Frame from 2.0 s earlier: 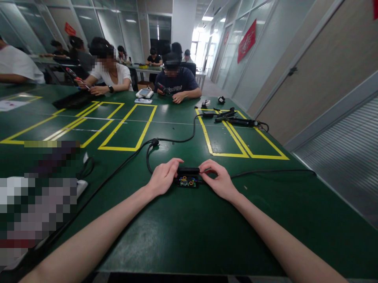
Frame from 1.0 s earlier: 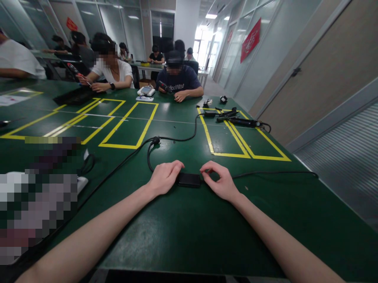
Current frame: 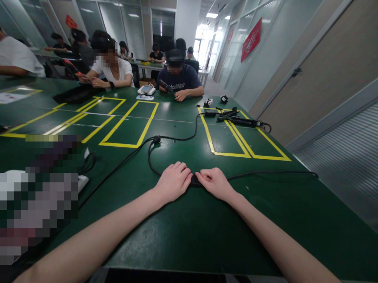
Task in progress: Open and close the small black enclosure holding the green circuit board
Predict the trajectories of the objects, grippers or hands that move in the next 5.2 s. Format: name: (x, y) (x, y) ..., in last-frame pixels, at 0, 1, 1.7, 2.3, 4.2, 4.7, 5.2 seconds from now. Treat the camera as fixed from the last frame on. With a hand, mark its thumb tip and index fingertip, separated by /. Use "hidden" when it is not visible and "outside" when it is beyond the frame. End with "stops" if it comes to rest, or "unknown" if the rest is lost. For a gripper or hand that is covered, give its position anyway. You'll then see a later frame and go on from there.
black enclosure lid: (193, 178) (195, 173) (194, 173) (195, 171) hidden hidden (275, 155)
black enclosure base: (193, 185) (195, 178) (195, 178) (196, 175) hidden hidden (271, 162)
left hand: (192, 175)/(188, 178) (193, 180)/(193, 166) (191, 179)/(191, 171) (192, 177)/(192, 167) (191, 176)/(196, 174) stops
right hand: (196, 174)/(211, 182) (193, 180)/(189, 171) (195, 178)/(190, 172) (201, 175)/(197, 170) unknown

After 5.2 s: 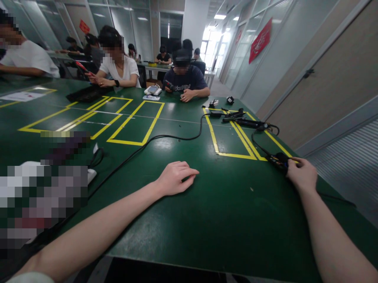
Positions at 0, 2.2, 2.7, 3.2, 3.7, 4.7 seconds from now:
black enclosure lid: (282, 158) (247, 156) (195, 183) (197, 182) (182, 182) (187, 170)
black enclosure base: (278, 165) (243, 161) (194, 191) (195, 191) (189, 199) (186, 194)
green circuit board with cable: (276, 161) (251, 159) (196, 188) (198, 188) (188, 188) (188, 182)
left hand: (194, 176)/(199, 175) (196, 177)/(201, 177) (204, 194)/(200, 184) (202, 203)/(194, 184) (183, 195)/(185, 185) (179, 178)/(182, 179)
right hand: (286, 160)/(286, 159) (244, 158)/(248, 157) (189, 193)/(185, 187) (191, 193)/(190, 186) (189, 191)/(183, 189) (187, 189)/(183, 177)

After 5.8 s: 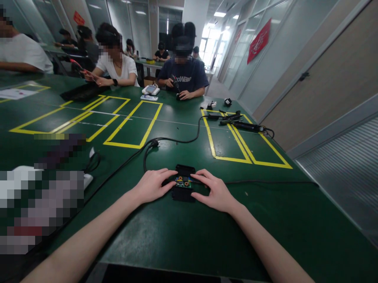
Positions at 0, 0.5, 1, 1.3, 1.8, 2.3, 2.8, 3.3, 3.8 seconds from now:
green circuit board with cable: (184, 182) (184, 181) (185, 182) (187, 192) (186, 188) stops
left hand: (174, 181)/(178, 173) (174, 179)/(176, 175) (174, 179)/(175, 179) (173, 188)/(175, 190) (172, 187)/(175, 185) (172, 183)/(173, 185) (174, 183)/(173, 187) (178, 186)/(173, 187) (181, 192)/(187, 177)
right hand: (192, 193)/(188, 176) (191, 187)/(186, 177) (203, 175)/(212, 188) (203, 179)/(216, 192) (201, 178)/(210, 192) (199, 181)/(195, 183) (194, 190)/(194, 188) (195, 189)/(193, 189) (196, 183)/(191, 174)

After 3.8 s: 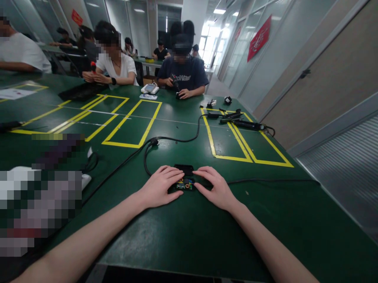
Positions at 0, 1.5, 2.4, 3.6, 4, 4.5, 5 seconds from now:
black enclosure lid: (184, 170) (189, 178) (186, 185) stops
right hand: (196, 183)/(191, 174) (198, 182)/(192, 178) (192, 198)/(195, 193) (190, 192)/(186, 185) (191, 192)/(185, 183) (191, 191)/(186, 184) (191, 192)/(188, 185)

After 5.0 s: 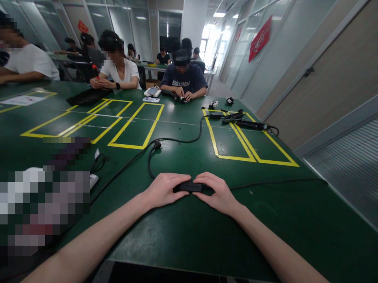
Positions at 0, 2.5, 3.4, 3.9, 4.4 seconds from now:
black enclosure lid: (191, 186) (276, 158) (257, 158) (246, 158) (177, 188)
black enclosure base: (191, 189) (272, 168) (252, 165) (241, 164) (178, 198)
green circuit board with cable: hidden (272, 164) (257, 162) (249, 161) (180, 194)
left hand: (187, 193)/(192, 179) (183, 183)/(190, 179) (184, 185)/(189, 182) (184, 186)/(190, 184) (190, 199)/(185, 191)
right hand: (195, 191)/(192, 185) (278, 162)/(278, 163) unknown

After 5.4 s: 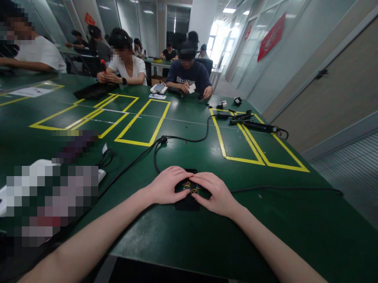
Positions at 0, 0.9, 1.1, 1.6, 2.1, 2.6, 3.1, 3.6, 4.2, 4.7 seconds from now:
black enclosure base: (187, 203) (191, 192) (194, 193) (194, 193) (194, 193) (194, 193) (194, 186) stops
green circuit board with cable: (191, 188) (190, 182) (191, 180) (190, 178) (194, 175) (196, 188) (193, 181) stops
left hand: (190, 191)/(196, 178) (180, 178)/(191, 177) (182, 177)/(188, 173) (178, 178)/(182, 176) (182, 174)/(183, 174) (185, 184)/(184, 184) (183, 179)/(183, 179) (182, 181)/(184, 181) stops
right hand: (193, 193)/(187, 180) (201, 185)/(193, 180) (201, 185)/(198, 179) (210, 181)/(210, 184) (212, 174)/(211, 180) (209, 178)/(218, 192) (205, 176)/(210, 187) (201, 180)/(201, 183) stops

